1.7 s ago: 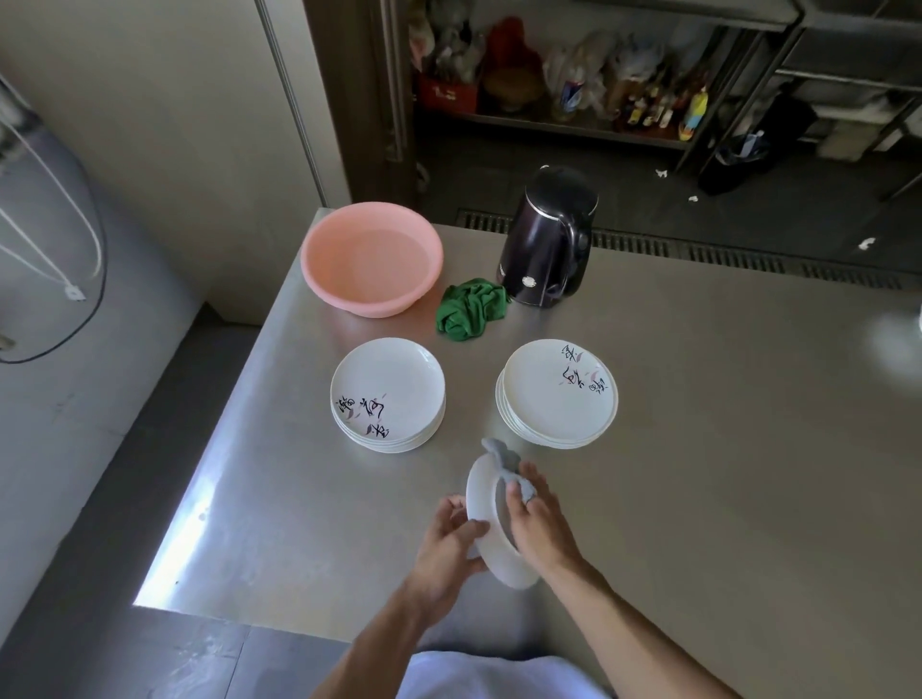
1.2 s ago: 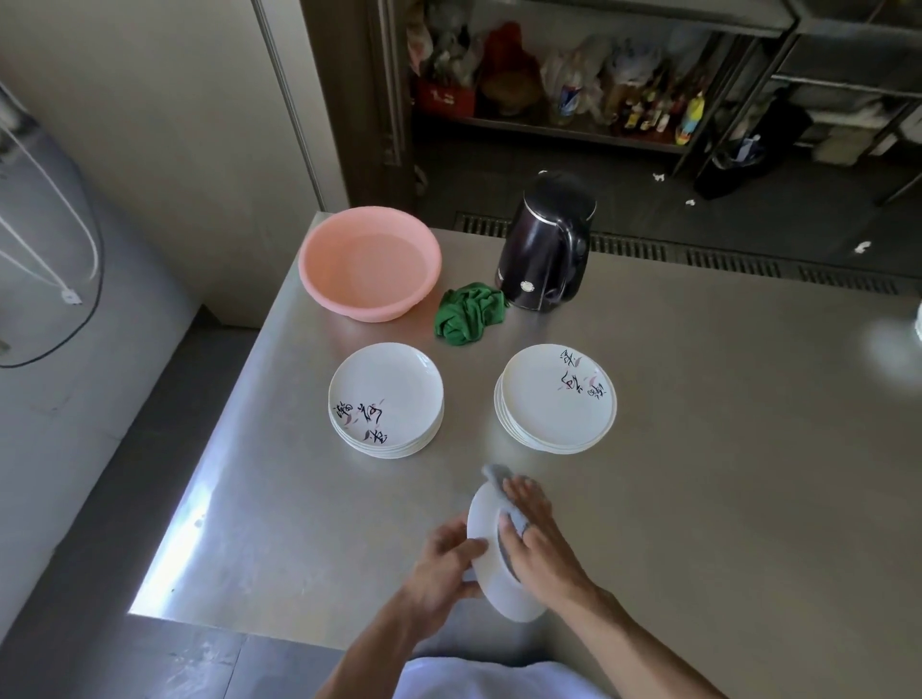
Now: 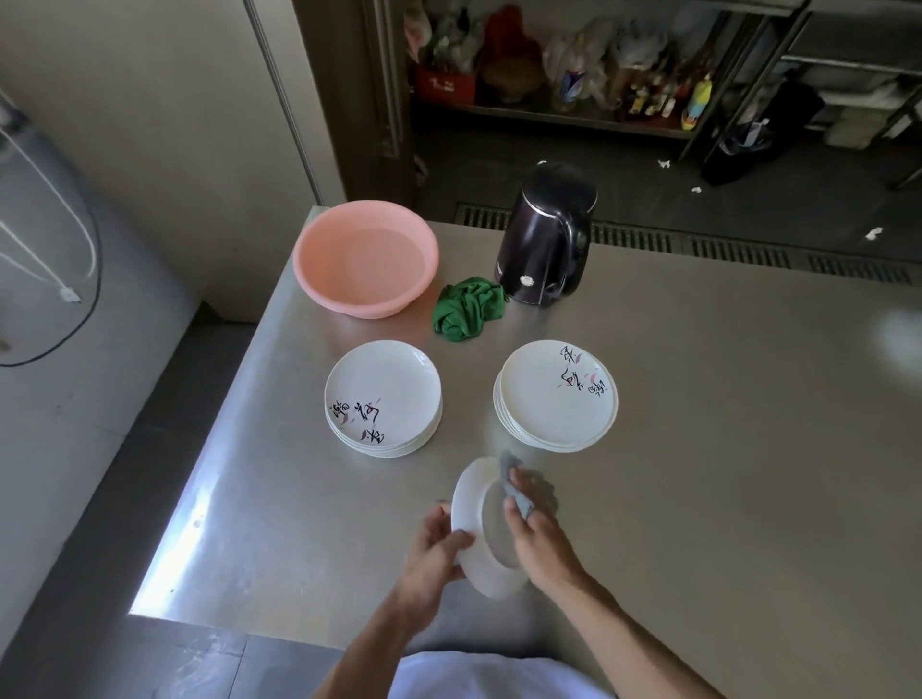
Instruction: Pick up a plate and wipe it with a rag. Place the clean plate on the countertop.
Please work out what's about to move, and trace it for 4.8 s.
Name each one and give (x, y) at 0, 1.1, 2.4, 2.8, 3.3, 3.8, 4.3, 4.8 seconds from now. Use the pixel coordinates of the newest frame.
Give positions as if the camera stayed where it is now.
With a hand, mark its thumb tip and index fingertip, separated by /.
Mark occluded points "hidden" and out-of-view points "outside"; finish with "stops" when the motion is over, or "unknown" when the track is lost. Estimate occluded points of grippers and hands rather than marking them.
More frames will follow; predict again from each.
gray rag: (519, 484) (548, 498) (573, 504) (482, 530) (489, 488) (583, 545) (579, 539) (528, 506)
white plate with calligraphy: (491, 527) (500, 548) (510, 550) (495, 520) (454, 489) (525, 402) (553, 395) (561, 393)
left hand: (474, 544)/(475, 526) (483, 557)/(489, 530) (451, 531)/(466, 528) (426, 525)/(445, 519) (384, 496)/(400, 482) (466, 413)/(482, 406) (515, 402)/(508, 393) (517, 406)/(496, 385)
right hand: (512, 495)/(513, 467) (529, 500)/(534, 477) (560, 506)/(553, 490) (460, 597)/(443, 548) (480, 533)/(463, 511) (599, 521)/(587, 545) (600, 515)/(585, 532) (535, 474)/(521, 491)

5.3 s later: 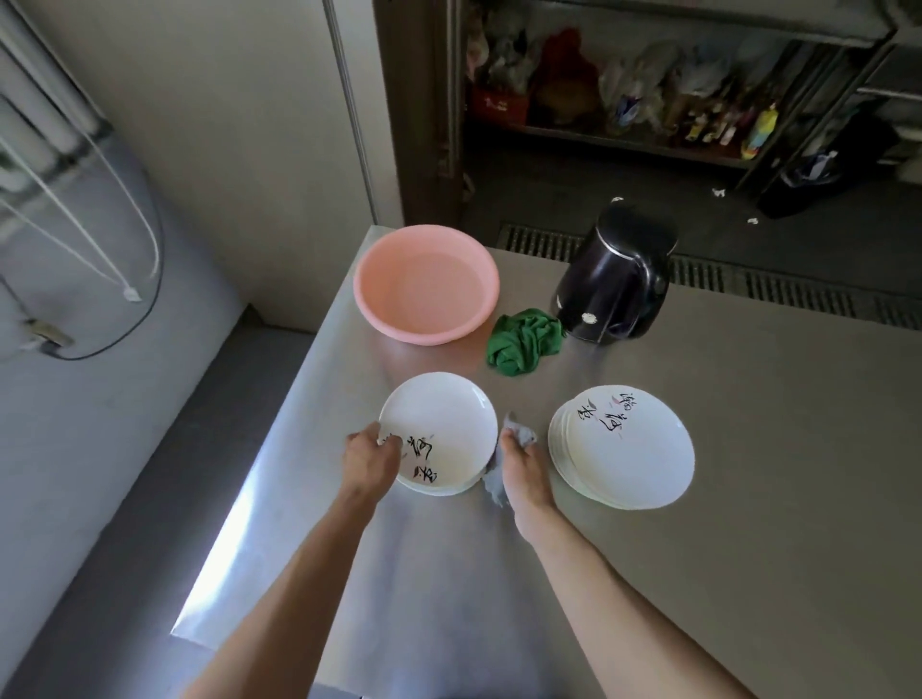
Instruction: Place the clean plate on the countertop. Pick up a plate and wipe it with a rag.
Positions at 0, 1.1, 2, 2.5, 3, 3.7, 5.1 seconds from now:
gray rag: (504, 458) (573, 570) (642, 595) (604, 577) (581, 573) (579, 574) (571, 565)
white plate with calligraphy: (438, 428) (579, 591) (602, 609) (605, 618) (588, 598) (595, 628) (577, 623)
left hand: (395, 448)/(400, 446) (520, 559)/(547, 552) (548, 579)/(568, 558) (553, 593)/(574, 565) (539, 607)/(535, 602) (546, 608)/(538, 606) (543, 600)/(524, 602)
right hand: (505, 432)/(491, 434) (530, 595)/(533, 543) (595, 616)/(609, 565) (557, 619)/(562, 560) (548, 616)/(544, 559) (550, 604)/(542, 557) (543, 578)/(540, 544)

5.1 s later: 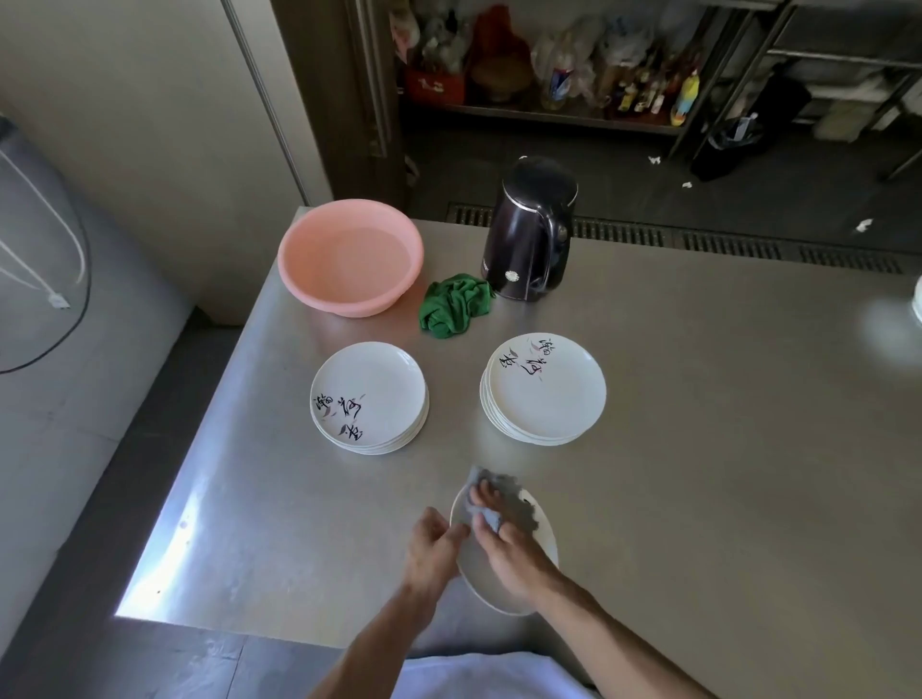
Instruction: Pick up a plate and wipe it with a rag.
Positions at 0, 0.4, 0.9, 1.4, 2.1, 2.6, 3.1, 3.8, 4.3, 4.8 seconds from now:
gray rag: (501, 499) (507, 514) (506, 511) (544, 510) (508, 525) (564, 501) (519, 501) (513, 518) (505, 481) (540, 484)
white plate with calligraphy: (504, 546) (513, 552) (513, 553) (493, 526) (481, 504) (493, 515) (497, 539) (501, 531) (513, 536) (511, 529)
left hand: (471, 529)/(454, 534) (471, 544)/(488, 512) (466, 540)/(457, 539) (457, 547)/(463, 527) (445, 508)/(450, 477) (433, 497)/(455, 502) (460, 510)/(467, 528) (457, 506)/(481, 509) (490, 516)/(504, 505) (492, 533)/(489, 529)
right hand: (474, 513)/(474, 485) (477, 538)/(478, 502) (481, 525)/(481, 495) (506, 515)/(521, 490) (473, 572)/(476, 521) (534, 487)/(540, 501) (499, 500)/(509, 474) (490, 570)/(490, 513) (491, 506)/(493, 465) (530, 489)/(539, 466)

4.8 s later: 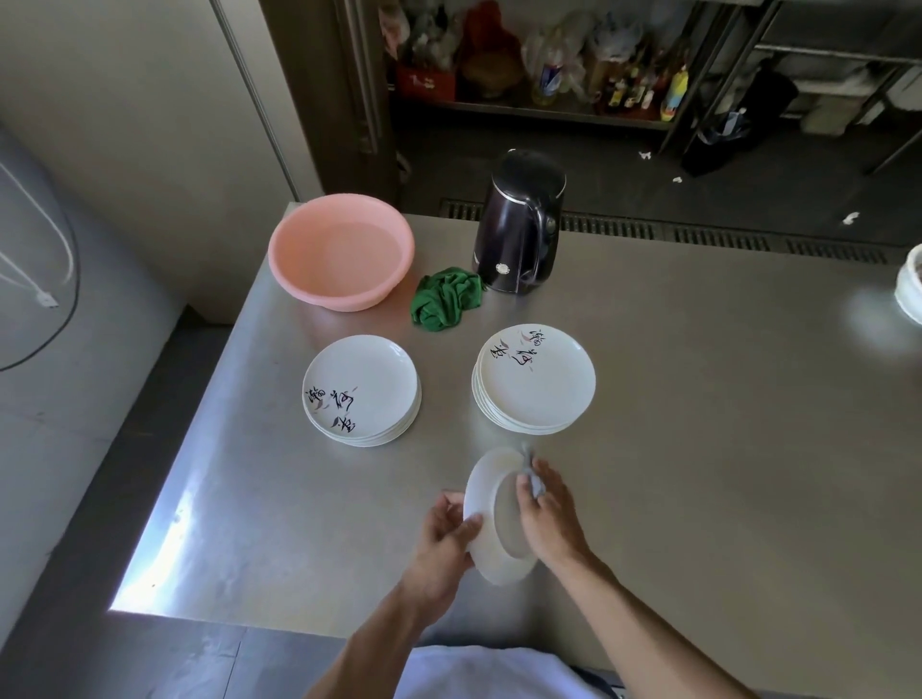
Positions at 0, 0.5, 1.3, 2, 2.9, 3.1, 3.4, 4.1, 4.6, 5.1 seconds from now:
gray rag: (532, 473) (522, 484) (510, 492) (532, 484) (507, 483) (493, 484) (465, 489) (483, 464) (502, 497) (549, 470)
white plate with calligraphy: (503, 516) (497, 533) (500, 544) (507, 537) (500, 538) (502, 537) (507, 538) (490, 513) (459, 495) (491, 510)
left hand: (484, 521)/(481, 516) (477, 526)/(485, 503) (481, 537)/(486, 518) (486, 536)/(496, 508) (487, 526)/(489, 512) (491, 532)/(492, 522) (481, 520)/(488, 508) (473, 523)/(475, 518) (444, 508)/(434, 503) (437, 490)/(456, 496)
right hand: (521, 477)/(530, 455) (509, 489)/(522, 459) (499, 507)/(503, 470) (516, 487)/(521, 460) (492, 501)/(495, 466) (483, 510)/(477, 474) (463, 517)/(453, 483) (485, 486)/(492, 447) (486, 524)/(493, 479) (539, 457)/(550, 482)

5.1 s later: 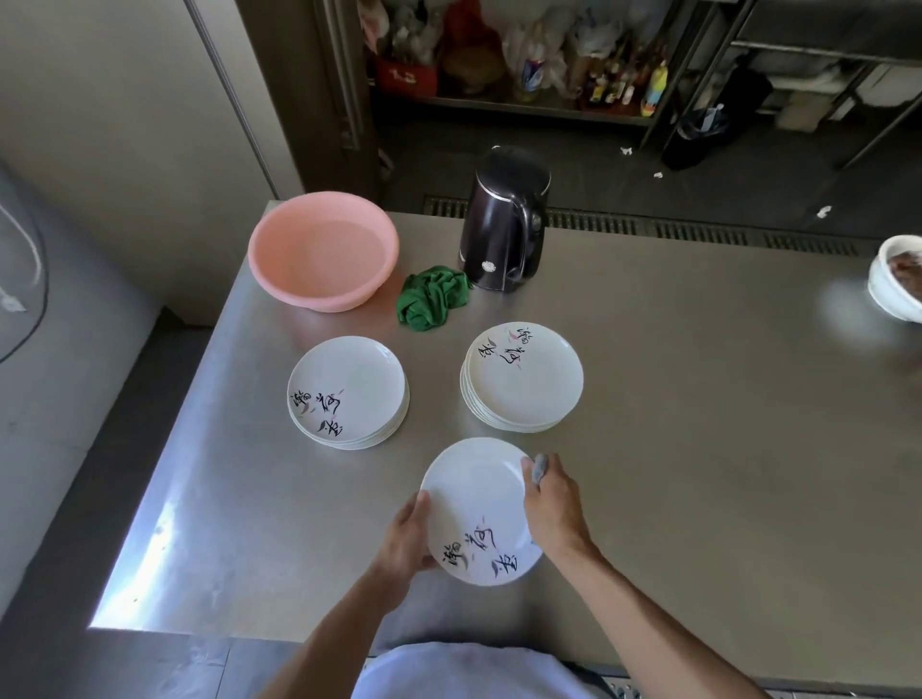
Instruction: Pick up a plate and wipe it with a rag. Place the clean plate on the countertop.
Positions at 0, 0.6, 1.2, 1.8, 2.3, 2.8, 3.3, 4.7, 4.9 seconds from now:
gray rag: (540, 468) (463, 493) (484, 452) (509, 490) (511, 491) (466, 464) (403, 412) (516, 524) (541, 500)
white plate with calligraphy: (483, 510) (466, 482) (402, 414) (505, 367) (525, 374) stops
white plate with calligraphy: (346, 388) (346, 388) (346, 388) (346, 388) (346, 388) (346, 388) (347, 386) (504, 521) (504, 522)
left hand: (428, 491)/(447, 497) (402, 475)/(431, 487) (344, 431)/(363, 416) (463, 396)/(474, 402) (505, 434)/(511, 423) (360, 405)/(351, 386) (293, 397)/(294, 384) (456, 515)/(458, 491) (462, 514)/(463, 489)
right hand: (529, 456)/(541, 481) (458, 536)/(444, 506) (485, 468)/(469, 463) (523, 464)/(528, 493) (527, 463)/(512, 474) (483, 431)/(468, 440) (411, 382)/(397, 386) (498, 576)/(492, 531) (495, 534)/(508, 493)

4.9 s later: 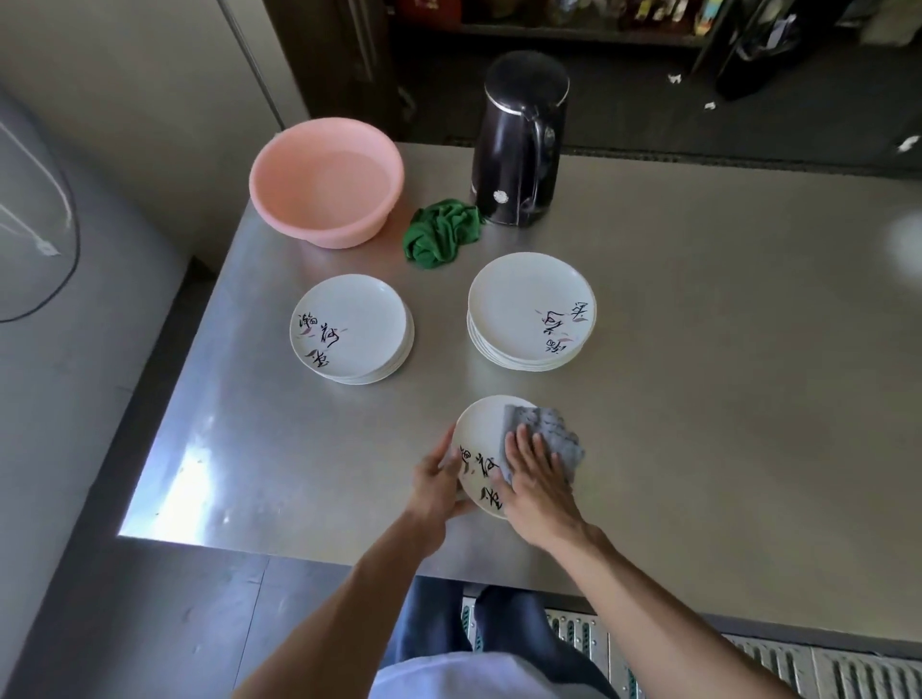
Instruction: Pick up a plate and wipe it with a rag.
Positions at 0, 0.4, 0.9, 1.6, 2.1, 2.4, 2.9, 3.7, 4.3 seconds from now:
gray rag: (545, 438) (530, 457) (534, 413) (500, 413) (523, 425) (524, 436) (483, 421) (472, 438) (457, 429)
white plate with calligraphy: (503, 457) (497, 460) (482, 453) (492, 450) (485, 451) (491, 479) (484, 471) (481, 468) (450, 412)
left hand: (461, 448)/(464, 424) (450, 448)/(451, 427) (442, 449)/(443, 424) (449, 470)/(446, 445) (452, 480)/(456, 456) (448, 483)/(453, 454) (452, 466)/(443, 467) (444, 460)/(435, 464) (413, 412)/(423, 399)
right hand: (495, 470)/(511, 431) (505, 508)/(506, 460) (490, 443)/(509, 407) (474, 437)/(479, 408) (484, 431)/(498, 411) (488, 451)/(498, 427) (462, 445)/(460, 417) (456, 464)/(452, 432) (452, 449)/(439, 433)

